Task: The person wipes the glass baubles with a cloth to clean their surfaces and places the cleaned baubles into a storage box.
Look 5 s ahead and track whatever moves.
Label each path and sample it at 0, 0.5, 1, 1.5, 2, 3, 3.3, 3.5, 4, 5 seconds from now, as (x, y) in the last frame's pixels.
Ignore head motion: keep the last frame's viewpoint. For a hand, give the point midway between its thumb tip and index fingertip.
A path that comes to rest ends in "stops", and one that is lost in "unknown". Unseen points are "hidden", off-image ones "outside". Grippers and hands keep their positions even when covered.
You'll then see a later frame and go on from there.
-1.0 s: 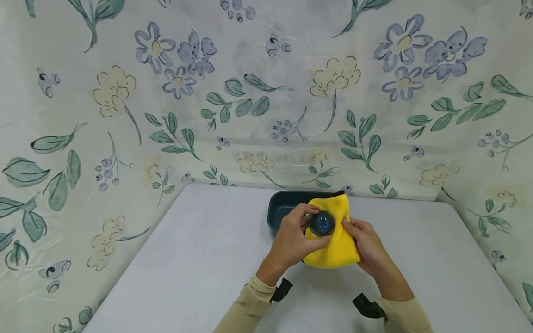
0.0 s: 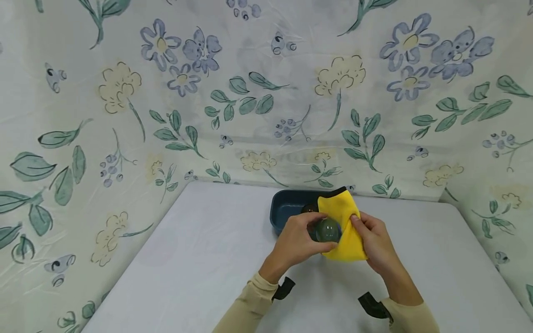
blue glass bauble: (328, 230) (321, 228) (313, 219) (311, 212) (315, 214) (327, 231) (325, 234) (324, 233) (315, 224) (319, 217)
yellow cloth with black trim: (343, 227) (338, 225) (333, 227) (329, 229) (329, 232) (339, 234) (340, 228) (341, 225) (335, 226) (332, 233)
left hand: (318, 229) (313, 227) (303, 217) (299, 209) (305, 210) (318, 230) (316, 232) (316, 232) (306, 222) (309, 215)
right hand: (332, 214) (326, 219) (320, 223) (320, 223) (319, 221) (327, 216) (329, 214) (329, 213) (323, 219) (322, 220)

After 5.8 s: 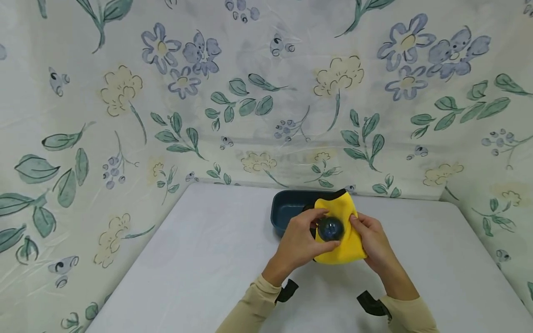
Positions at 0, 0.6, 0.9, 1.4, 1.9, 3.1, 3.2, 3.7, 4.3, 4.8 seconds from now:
blue glass bauble: (331, 229) (327, 231) (321, 227) (314, 217) (311, 210) (332, 233) (332, 234) (328, 235) (320, 226) (313, 215)
yellow cloth with black trim: (343, 231) (344, 224) (342, 223) (335, 225) (326, 231) (345, 229) (345, 228) (344, 224) (341, 224) (335, 226)
left hand: (320, 226) (319, 227) (314, 226) (304, 214) (301, 207) (323, 231) (322, 233) (319, 234) (309, 225) (302, 212)
right hand: (332, 213) (333, 213) (330, 214) (326, 216) (318, 221) (333, 214) (334, 214) (333, 214) (331, 217) (326, 219)

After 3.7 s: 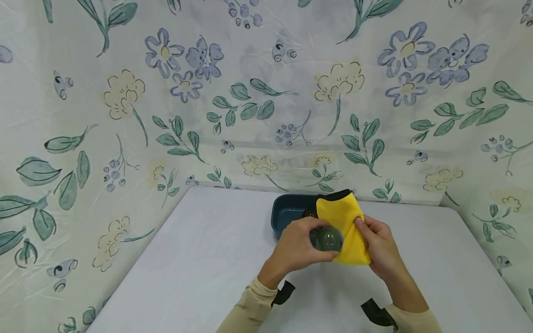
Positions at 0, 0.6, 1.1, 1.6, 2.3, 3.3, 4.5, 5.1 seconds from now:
blue glass bauble: (329, 240) (321, 230) (314, 219) (316, 216) (332, 231) (330, 237) (314, 217) (331, 229)
yellow cloth with black trim: (346, 228) (343, 228) (336, 230) (332, 233) (344, 238) (349, 224) (330, 233) (342, 240)
left hand: (320, 238) (310, 229) (303, 216) (305, 214) (322, 229) (321, 235) (303, 216) (323, 229)
right hand: (335, 219) (332, 221) (327, 223) (323, 224) (329, 220) (340, 215) (321, 224) (327, 221)

